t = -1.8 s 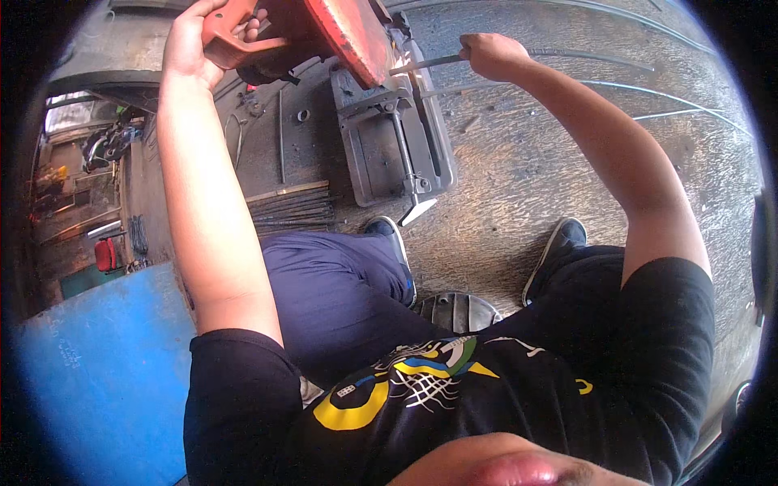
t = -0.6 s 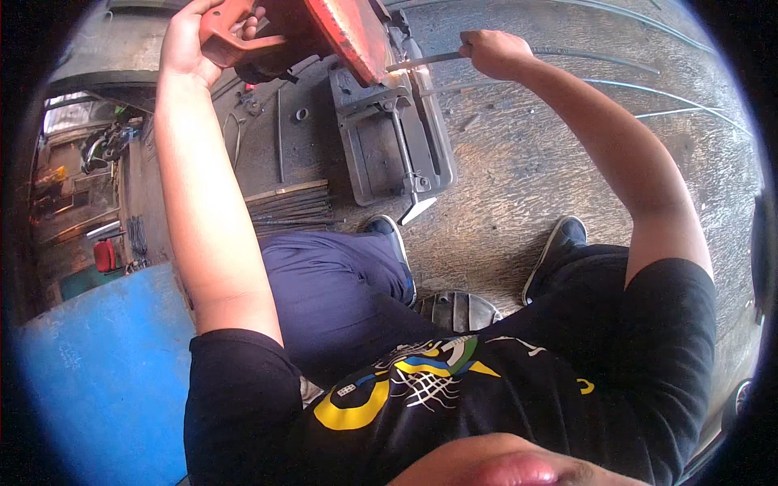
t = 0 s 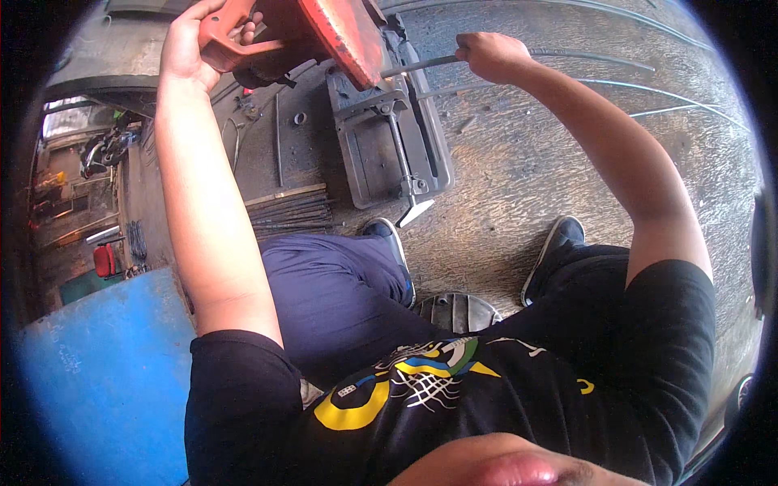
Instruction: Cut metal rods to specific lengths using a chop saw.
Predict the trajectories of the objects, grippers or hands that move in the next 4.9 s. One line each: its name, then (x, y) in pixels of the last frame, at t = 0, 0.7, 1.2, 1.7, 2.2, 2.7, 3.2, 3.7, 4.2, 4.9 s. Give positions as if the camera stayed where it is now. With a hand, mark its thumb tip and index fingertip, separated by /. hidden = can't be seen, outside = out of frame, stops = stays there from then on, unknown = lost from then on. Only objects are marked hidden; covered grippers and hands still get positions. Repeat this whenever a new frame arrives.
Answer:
red chop saw: (319, 34) (316, 32) (315, 35) (316, 35) (315, 31) (316, 26) (297, 36) stops
short steel rod: (517, 52) (516, 52) (513, 57) (515, 56) (516, 54) (527, 60) (373, 321) (351, 226) (298, 175) (316, 176)
left hand: outside outside (220, 1)/outside (220, 1)/outside outside outside (154, 416)/(164, 272) (284, 375)/(272, 323) (119, 209)/(169, 134) unknown
right hand: (462, 50)/(465, 50) (461, 58)/(466, 54) (460, 57)/(465, 55) (461, 54)/(466, 53) (463, 50)/(467, 51) (510, 35)/(517, 67) (404, 330)/(363, 305) (392, 208)/(392, 182) (389, 214)/(381, 198) (361, 235)/(366, 227)

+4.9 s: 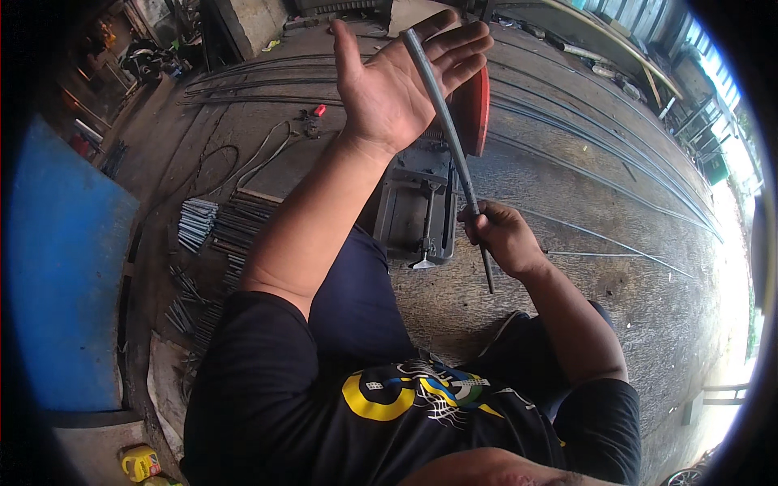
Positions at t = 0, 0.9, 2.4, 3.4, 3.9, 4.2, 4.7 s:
short steel rod: (463, 176) (598, 166) (532, 116) (255, 216) hidden hidden hidden
left hand: (333, 22)/(460, 14) (302, 29)/(398, 7) (483, 95)/(501, 97) (234, 203)/(238, 210) (268, 227)/(255, 225) (274, 232)/(261, 227) (292, 238)/(292, 232)
right hand: (473, 215)/(462, 220) (624, 159)/(613, 150) (565, 136)/(548, 126) (366, 222)/(372, 229) (376, 235)/(383, 240) (372, 245)/(379, 249) (386, 250)/(393, 252)

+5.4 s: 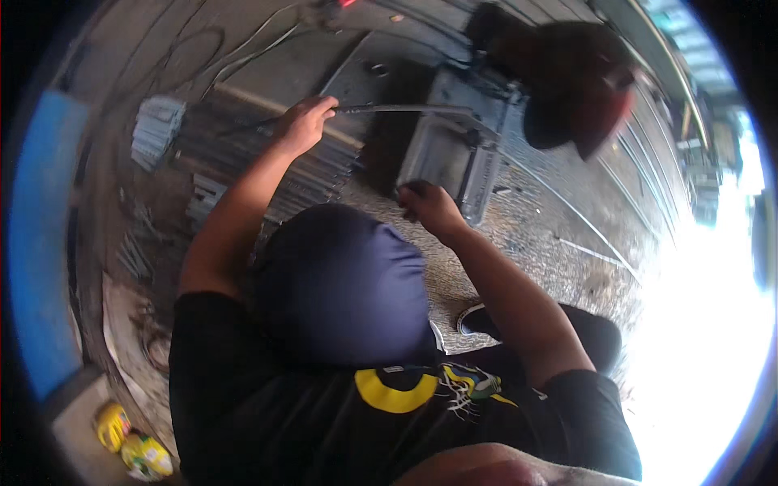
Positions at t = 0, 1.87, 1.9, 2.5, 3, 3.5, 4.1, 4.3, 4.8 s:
short steel rod: (340, 109) (456, 118) (452, 116) (429, 118) (421, 114) (420, 118) stops
long steel rod: (574, 209) (574, 209) (574, 209) (574, 209) (557, 215) (555, 216) (548, 214) (546, 213) (527, 200)
left hand: (332, 112)/(334, 104) (443, 110)/(442, 107) (436, 106)/(436, 103) (407, 107)/(408, 105) (399, 97)/(404, 96) (403, 106)/(410, 106) (407, 115)/(404, 104) (398, 112)/(394, 99) (382, 134)/(366, 133)
right hand: (403, 189)/(405, 191) (480, 168)/(474, 171) (473, 174)/(468, 177) (486, 198)/(482, 202) (538, 179)/(528, 182) (527, 183)/(522, 176) (547, 186)/(538, 187) (538, 186)/(531, 190) (513, 163)/(502, 168)

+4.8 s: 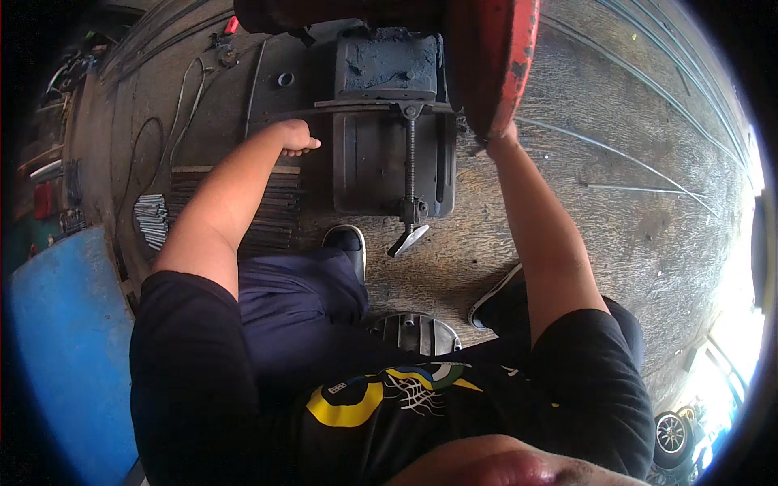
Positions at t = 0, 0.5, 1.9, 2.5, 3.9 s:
long steel rod: (553, 128) (553, 128) (552, 125) (544, 125) (533, 121)
left hand: (318, 144)/(301, 152) (319, 146)/(299, 154) (288, 108)/(297, 103) (277, 108)/(287, 106) (254, 116)/(264, 113)
right hand: (498, 101)/(490, 111) (509, 132)/(515, 129) (530, 107)/(520, 111) (519, 105)/(511, 110) (486, 99)/(479, 108)

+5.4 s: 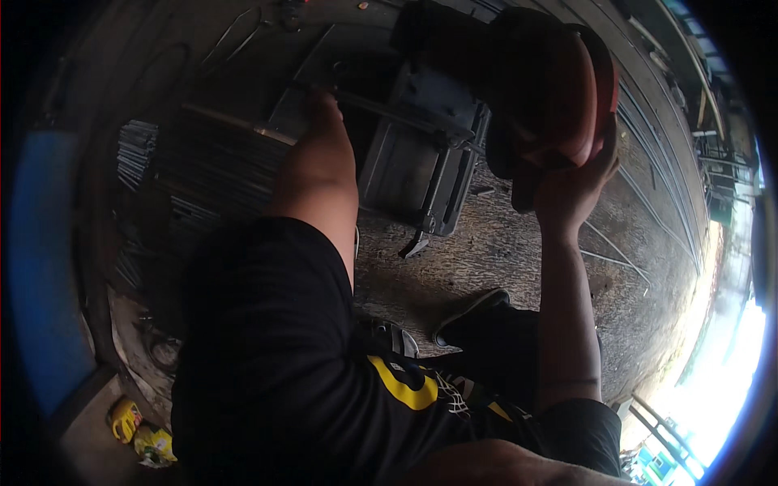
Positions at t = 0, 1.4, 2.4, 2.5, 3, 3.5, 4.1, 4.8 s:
red chop saw: (529, 85) (520, 99) (470, 145) (469, 146) (470, 147) (470, 145) (470, 146) (468, 152)
left hand: (321, 88)/(327, 92) (316, 82)/(314, 88) (303, 79)/(306, 85) (303, 76)/(306, 83) (302, 77)/(305, 83) (300, 75)/(304, 82) (303, 71)/(308, 78) (299, 78)/(306, 85)
right hand: (557, 144)/(614, 118) (554, 161)/(602, 135) (472, 219)/(509, 213) (471, 221)/(504, 214) (473, 221)/(505, 213) (474, 220)/(507, 210) (474, 220)/(507, 215) (472, 220)/(507, 218)

